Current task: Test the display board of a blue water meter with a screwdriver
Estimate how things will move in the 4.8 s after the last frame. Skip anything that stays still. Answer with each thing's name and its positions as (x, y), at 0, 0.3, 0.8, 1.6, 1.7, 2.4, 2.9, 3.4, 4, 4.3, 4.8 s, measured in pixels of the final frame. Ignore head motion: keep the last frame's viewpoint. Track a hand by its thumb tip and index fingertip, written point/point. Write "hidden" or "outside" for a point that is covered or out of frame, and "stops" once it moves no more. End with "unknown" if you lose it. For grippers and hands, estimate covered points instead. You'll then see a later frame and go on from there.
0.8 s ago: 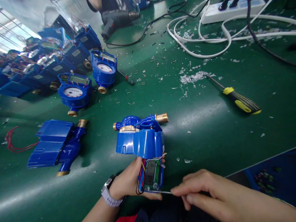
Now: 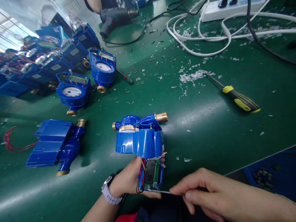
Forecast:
LCD display board in blue holder: (152, 174) (152, 173) (152, 173) (155, 169) (155, 168) (155, 168) (154, 171) stops
thin dark-handled screwdriver: (170, 193) (165, 194) hidden hidden hidden hidden (187, 193) (182, 193) (180, 195) (182, 198) (180, 193)
left hand: (159, 203)/(158, 154) (159, 201)/(155, 152) (157, 198)/(154, 150) (165, 182)/(147, 145) (166, 181)/(147, 145) (167, 180)/(148, 147) (166, 189)/(149, 143) (165, 194)/(155, 150) (166, 195)/(152, 145) (166, 197)/(155, 147) (164, 199)/(157, 148)
right hand: (186, 196)/(169, 199) (188, 203)/(161, 194) (186, 208)/(150, 187) (178, 202)/(156, 179) (179, 201)/(157, 177) (186, 208)/(159, 175) (189, 205)/(177, 189) (204, 209)/(180, 198) (214, 207)/(182, 199) (225, 212)/(188, 204) (224, 208)/(189, 205)

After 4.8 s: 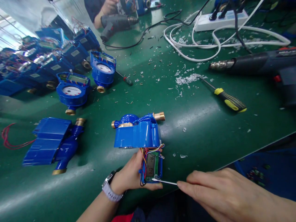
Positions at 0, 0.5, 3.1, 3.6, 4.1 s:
LCD display board in blue holder: (152, 166) (149, 169) (154, 174) stops
thin dark-handled screwdriver: (176, 184) (171, 185) (167, 196) stops
blue water meter body with brass ends: (137, 131) (137, 131) (139, 136) stops
left hand: (162, 191)/(155, 144) (120, 167)/(152, 147) (137, 165)/(155, 153) (139, 165)/(156, 153) (139, 165)/(153, 155)
right hand: (214, 193)/(184, 194) (199, 190)/(173, 191) (196, 209)/(169, 195) unknown

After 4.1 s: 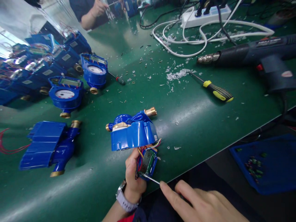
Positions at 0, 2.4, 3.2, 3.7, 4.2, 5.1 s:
left hand: (133, 158)/(147, 148) (135, 159)/(152, 148) (129, 157)/(144, 143) (131, 158)/(143, 144) stops

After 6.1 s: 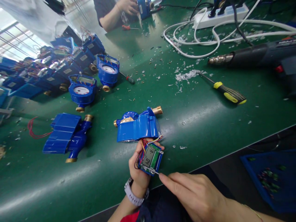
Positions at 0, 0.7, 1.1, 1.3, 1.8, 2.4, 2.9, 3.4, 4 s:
LCD display board in blue holder: (151, 158) (146, 160) (138, 163) (137, 166) (139, 166) (151, 165) (153, 168) (157, 165) (153, 165)
thin dark-handled screwdriver: (158, 174) (153, 173) (143, 170) (141, 169) (160, 161) (164, 158) (164, 159) (167, 153) (166, 154)
left hand: (138, 148)/(151, 141) (123, 157)/(143, 142) (132, 165)/(129, 152) (128, 164)/(129, 151) (128, 160)/(130, 152) (140, 159)/(139, 164) (145, 173)/(136, 173) (143, 165)/(142, 164) (142, 161)/(146, 163)
right hand: (180, 188)/(159, 178) (172, 184)/(152, 175) (161, 181)/(142, 173) (159, 178)/(141, 172) (157, 173)/(165, 175) (156, 175)/(155, 150) (159, 177)/(151, 152) (164, 174)/(154, 150) (157, 176)/(153, 153)

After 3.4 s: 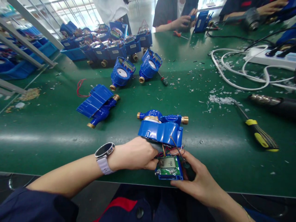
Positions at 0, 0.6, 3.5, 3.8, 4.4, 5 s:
LCD display board in blue holder: (169, 166) (167, 165) (146, 158) (148, 155) (147, 173) (147, 172)
thin dark-handled screwdriver: (183, 160) (185, 161) hidden (186, 173) (176, 170) (167, 167)
left hand: (154, 160)/(154, 159) (157, 156)/(158, 160) (150, 167)/(142, 145) (152, 165)/(142, 142) (143, 178)/(148, 160) (148, 180)/(147, 156)
right hand: (173, 177)/(171, 152) (167, 176)/(173, 154) unknown

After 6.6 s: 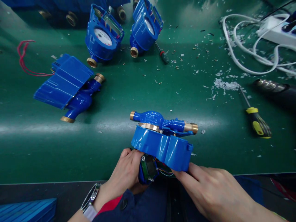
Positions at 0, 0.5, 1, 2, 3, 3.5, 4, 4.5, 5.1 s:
LCD display board in blue holder: (149, 169) (149, 169) (148, 169) (149, 169) (149, 168) (148, 170) (156, 179) (150, 175) (150, 178)
thin dark-handled screwdriver: hidden hidden hidden hidden hidden (164, 166) (164, 162) (179, 171) (178, 168)
blue water meter body with brass ends: (162, 142) (162, 142) (162, 142) (162, 142) (162, 142) (161, 140) (161, 136) stops
left hand: (143, 171)/(146, 157) (143, 170)/(146, 156) (144, 172)/(146, 155) (146, 172)/(147, 154) (144, 173)/(145, 155) (148, 176)/(145, 152) (155, 192)/(151, 160) (150, 180)/(148, 156) (149, 184)/(152, 158)
right hand: (193, 179)/(178, 178) (193, 179)/(175, 174) (194, 180)/(173, 172) (186, 183)/(171, 175) (176, 175)/(166, 176) (177, 176)/(165, 167) (183, 174)/(171, 167) (202, 184)/(182, 173) (200, 182)/(180, 171)

